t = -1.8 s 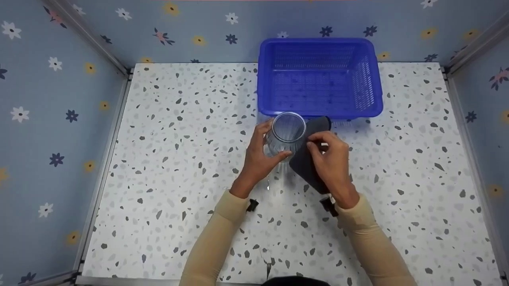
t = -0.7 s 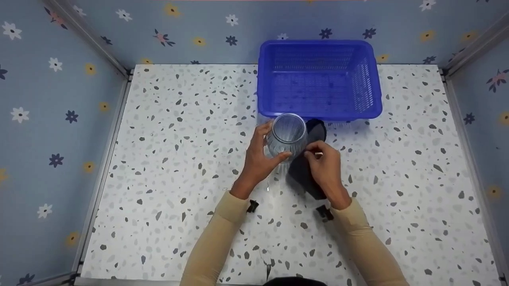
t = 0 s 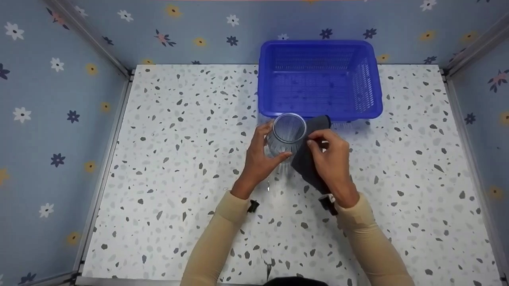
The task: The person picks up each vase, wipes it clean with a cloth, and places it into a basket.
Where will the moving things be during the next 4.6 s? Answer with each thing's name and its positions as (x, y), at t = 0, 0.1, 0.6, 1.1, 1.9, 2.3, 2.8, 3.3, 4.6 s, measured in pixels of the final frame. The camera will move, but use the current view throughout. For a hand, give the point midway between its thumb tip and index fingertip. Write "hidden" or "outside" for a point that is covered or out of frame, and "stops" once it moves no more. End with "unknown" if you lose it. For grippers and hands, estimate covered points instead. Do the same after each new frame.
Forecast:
dark gray cloth: (309, 156) (310, 156) (307, 161) (304, 165) (310, 156) (311, 154) (310, 156) (303, 165) (310, 156)
right hand: (304, 135) (304, 135) (302, 145) (298, 150) (305, 135) (304, 131) (305, 136) (298, 150) (305, 134)

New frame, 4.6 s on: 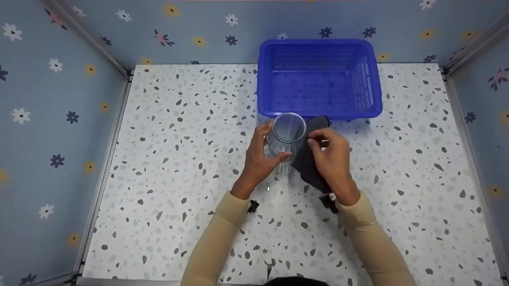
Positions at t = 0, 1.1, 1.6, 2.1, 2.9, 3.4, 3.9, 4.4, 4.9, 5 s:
dark gray cloth: (309, 156) (304, 163) (303, 166) (307, 159) (310, 155) (305, 156) (305, 156) (325, 172) (329, 190) (329, 190)
right hand: (304, 134) (299, 148) (297, 151) (304, 142) (303, 132) (302, 137) (300, 140) (328, 151) (337, 153) (336, 158)

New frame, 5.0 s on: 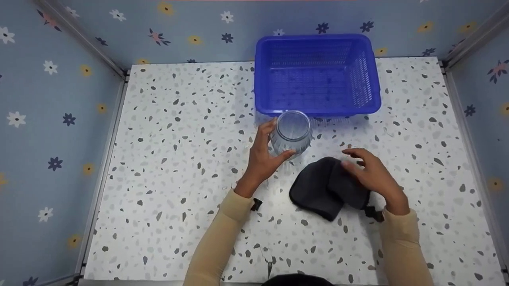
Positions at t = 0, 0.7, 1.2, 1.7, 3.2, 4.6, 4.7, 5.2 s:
dark gray cloth: (328, 187) (327, 184) (327, 183) (329, 172) (319, 186) (326, 198) stops
right hand: (335, 155) (351, 156) (359, 156) (362, 141) (328, 171) (346, 123) (348, 116) (347, 108)

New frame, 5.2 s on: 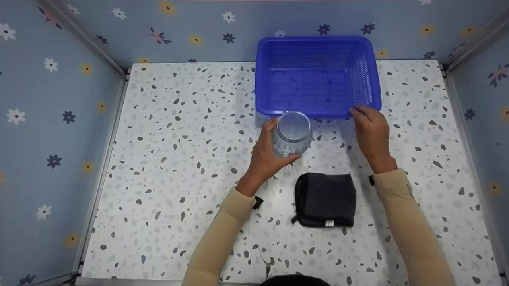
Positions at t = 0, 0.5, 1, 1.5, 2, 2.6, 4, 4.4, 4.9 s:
clear ribbed glass vase: (292, 137) (291, 137) (293, 138) (297, 124) (302, 100) (310, 82) (304, 87) (301, 91) (301, 93)
left hand: (284, 133) (285, 134) (288, 134) (291, 122) (296, 99) (304, 80) (311, 84) (315, 86) (317, 89)

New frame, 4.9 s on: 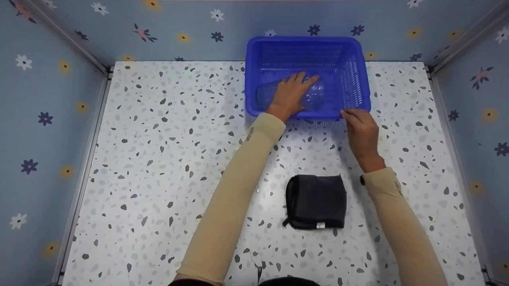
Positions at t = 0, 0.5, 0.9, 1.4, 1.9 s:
left hand: (307, 90) (305, 92) (301, 91) (291, 88) (276, 89)

